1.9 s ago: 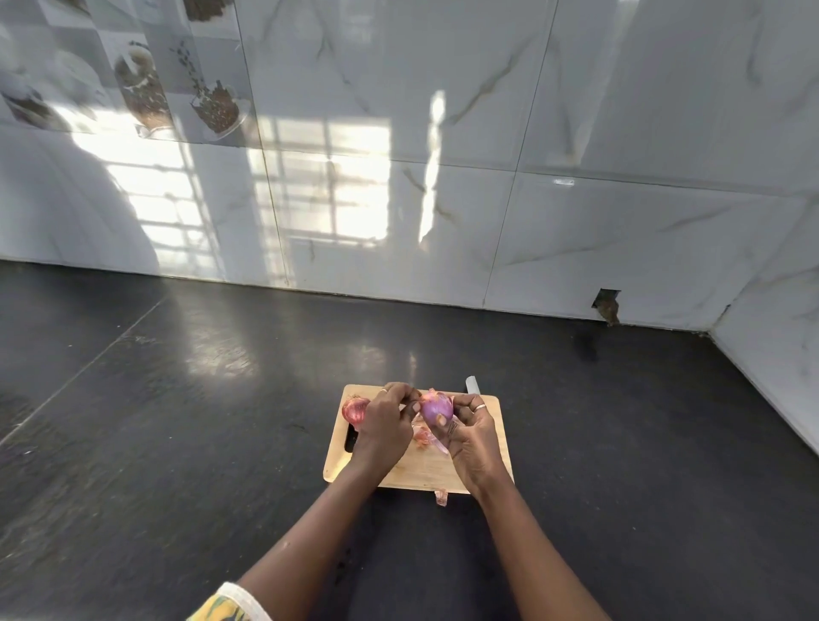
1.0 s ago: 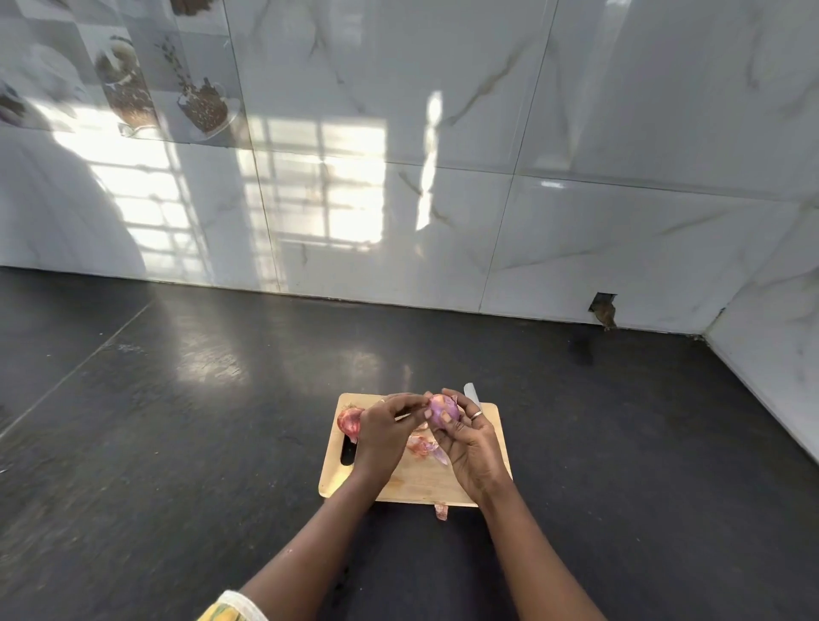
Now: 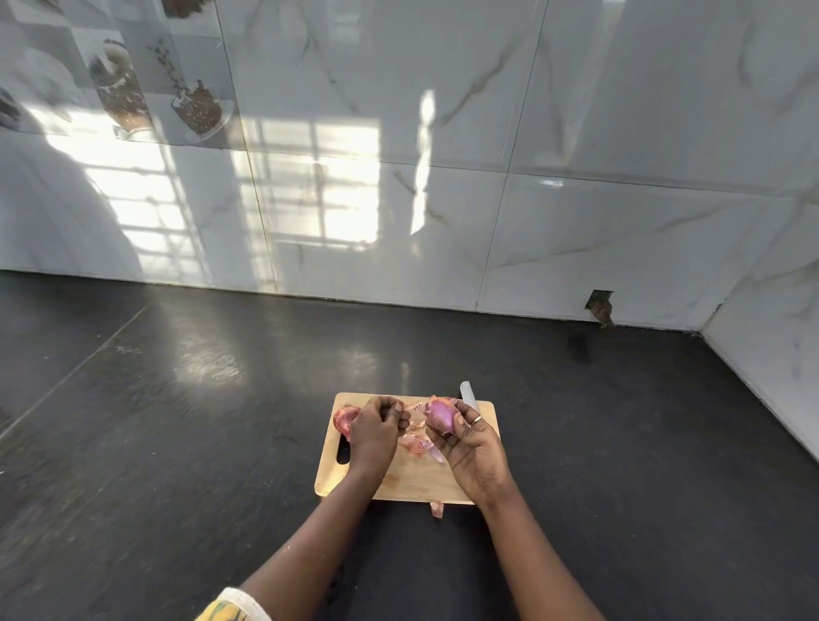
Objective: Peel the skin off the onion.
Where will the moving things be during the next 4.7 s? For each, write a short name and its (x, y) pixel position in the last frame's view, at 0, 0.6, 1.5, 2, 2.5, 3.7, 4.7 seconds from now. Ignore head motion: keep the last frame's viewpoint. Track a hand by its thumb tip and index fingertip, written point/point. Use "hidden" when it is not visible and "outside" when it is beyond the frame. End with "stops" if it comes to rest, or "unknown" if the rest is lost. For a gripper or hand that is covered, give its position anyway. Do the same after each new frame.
partly peeled purple onion: (442, 415) (440, 412) (438, 407) (442, 406) (449, 401) (460, 404) (450, 412)
left hand: (397, 405)/(403, 405) (421, 411)/(423, 398) (424, 407)/(431, 407) (427, 402)/(426, 400) (417, 403)/(420, 403) (413, 415)/(414, 409) (436, 417)/(434, 396)
right hand: (449, 413)/(445, 402) (445, 416)/(440, 405) (435, 418)/(441, 394) (438, 421)/(445, 392) (447, 410)/(449, 389) (472, 404)/(448, 407) (443, 423)/(449, 399)

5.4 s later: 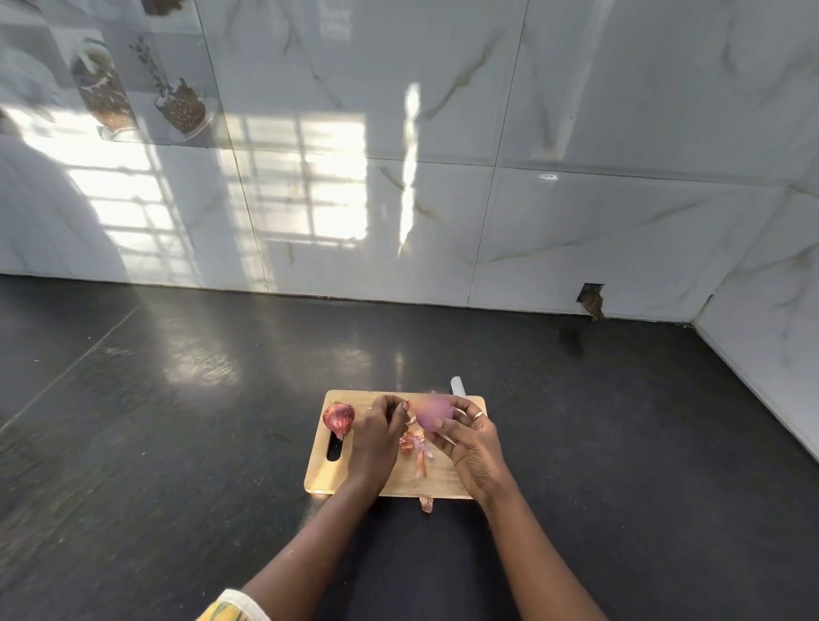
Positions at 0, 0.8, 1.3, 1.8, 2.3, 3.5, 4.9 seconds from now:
left hand: (403, 401)/(404, 404) (429, 411)/(433, 406) (432, 408)/(442, 409) (426, 418)/(439, 401) (432, 407)/(442, 406) (426, 410)/(429, 399) (421, 418)/(423, 407)
right hand: (429, 423)/(437, 402) (429, 428)/(443, 398) (427, 425)/(441, 391) (427, 421)/(441, 386) (425, 426)/(438, 391) (431, 416)/(435, 396) (432, 417)/(425, 399)

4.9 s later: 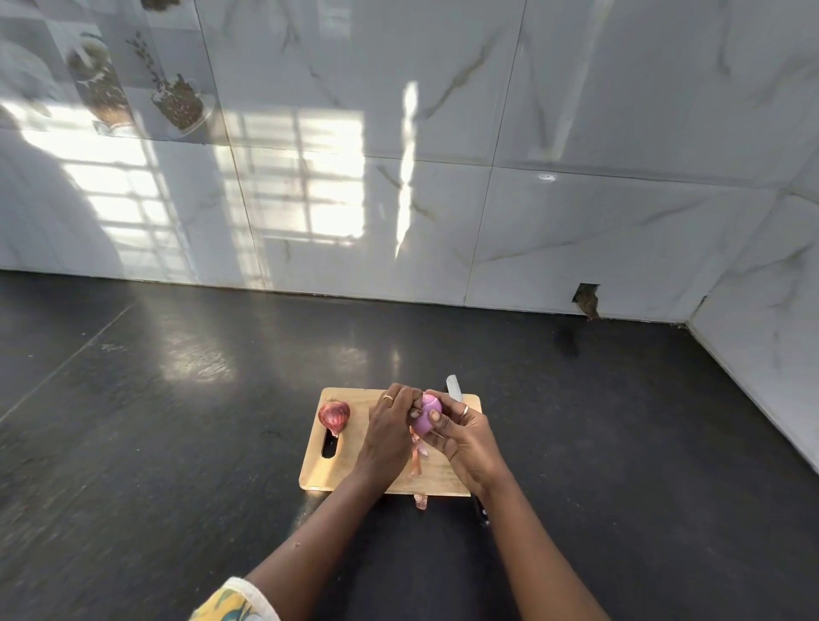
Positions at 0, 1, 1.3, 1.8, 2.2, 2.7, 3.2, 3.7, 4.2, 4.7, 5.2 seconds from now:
partly peeled purple onion: (426, 412) (428, 414) (426, 414) (427, 411) (431, 409) (428, 408) (429, 410) (432, 406) (430, 399) (440, 398) (442, 401)
left hand: (416, 416)/(419, 404) (414, 418)/(415, 412) (404, 420)/(414, 404) (408, 414)/(414, 406) (420, 413)/(419, 406) (415, 416)/(416, 426) (406, 430)/(414, 432) (418, 423)/(429, 430) (413, 416)/(416, 422) (417, 403)/(416, 403) (422, 405)/(422, 400)
right hand: (427, 414)/(421, 397) (423, 415)/(423, 397) (423, 419)/(421, 398) (423, 413)/(423, 394) (426, 413)/(429, 391) (420, 425)/(425, 392) (418, 430)/(424, 401) (425, 421)/(427, 392) (419, 414)/(431, 387) (453, 391)/(440, 384) (458, 388)/(441, 386)

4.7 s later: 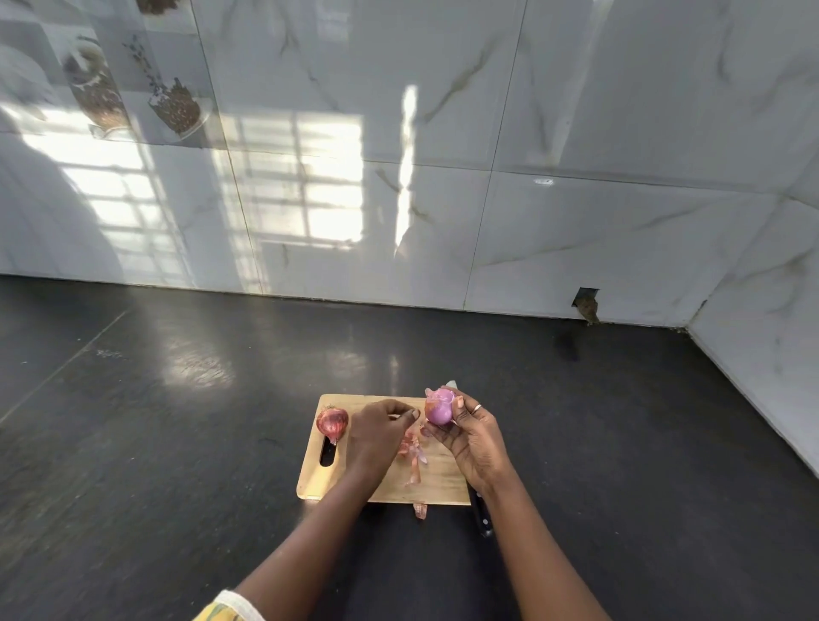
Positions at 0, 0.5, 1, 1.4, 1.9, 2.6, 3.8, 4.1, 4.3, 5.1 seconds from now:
partly peeled purple onion: (440, 406) (442, 409) (438, 412) (435, 418) (432, 423) (431, 424) (440, 413) (438, 419) (440, 418) (440, 406)
left hand: (416, 411)/(416, 411) (422, 413)/(422, 408) (427, 415)/(431, 400) (409, 424)/(423, 414) (418, 425)/(426, 411) (419, 432)/(421, 425) (422, 417)/(420, 411) (418, 427)/(407, 427) (412, 423)/(403, 432) (437, 413)/(426, 394)
right hand: (453, 398)/(439, 391) (458, 396)/(440, 393) (451, 397)/(430, 399) (442, 405)/(425, 403) (440, 403)/(423, 412) (434, 407)/(418, 414) (444, 392)/(433, 407) (441, 410)/(439, 406) (445, 411)/(439, 403) (439, 404)/(444, 393)

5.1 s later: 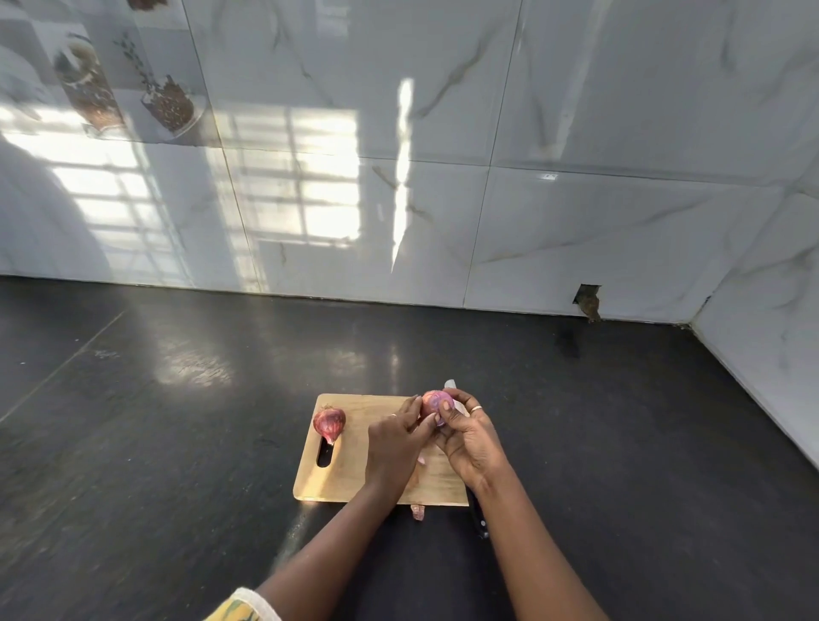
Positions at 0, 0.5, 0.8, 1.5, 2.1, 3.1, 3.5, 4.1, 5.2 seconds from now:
partly peeled purple onion: (438, 406) (437, 409) (439, 409) (438, 416) (438, 415) (437, 417) (431, 423) (430, 423) (425, 414)
left hand: (435, 413)/(424, 393) (429, 420)/(426, 407) (414, 409)/(415, 406) (400, 418)/(410, 416) (393, 418)/(411, 404) (402, 422)/(406, 410) (428, 430)/(423, 402) (405, 421)/(409, 408) (416, 421)/(407, 399)
right hand: (437, 404)/(441, 392) (434, 408)/(442, 395) (438, 405)/(443, 395) (448, 401)/(432, 396) (440, 402)/(432, 403) stops

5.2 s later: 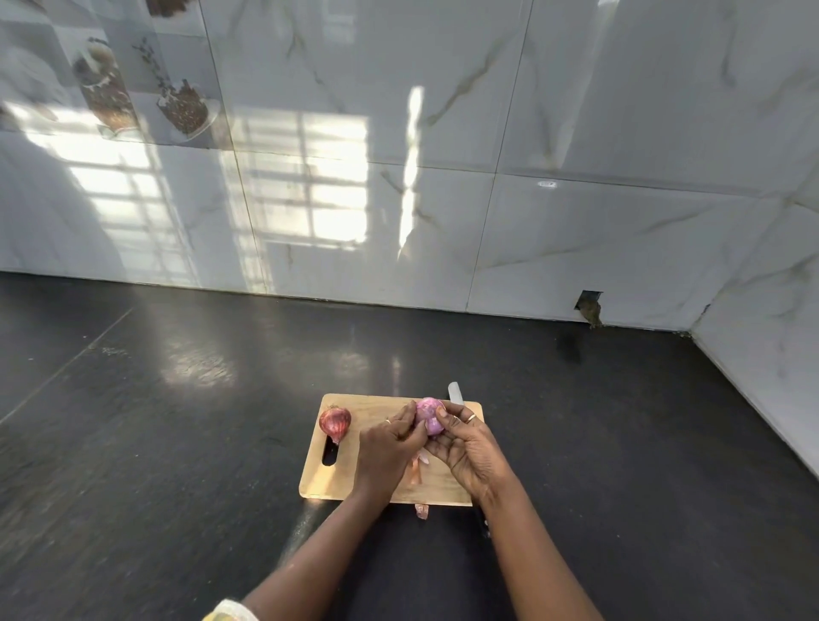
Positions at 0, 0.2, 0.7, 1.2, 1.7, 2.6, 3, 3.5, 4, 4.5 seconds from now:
left hand: (421, 421)/(413, 400) (418, 416)/(412, 400) (420, 421)/(412, 399) (411, 423)/(410, 401) (419, 418)/(418, 404) (423, 404)/(419, 388) (413, 409)/(416, 392) (424, 410)/(421, 397) (416, 406)/(426, 399) (415, 403)/(420, 393)
right hand: (435, 412)/(432, 406) (434, 412)/(431, 407) (435, 413)/(433, 408) (436, 417)/(438, 412) (433, 415)/(436, 410) (433, 404)/(437, 397) (436, 409)/(441, 402) (434, 410)/(439, 402) (436, 408)/(442, 400) (443, 404)/(445, 393)

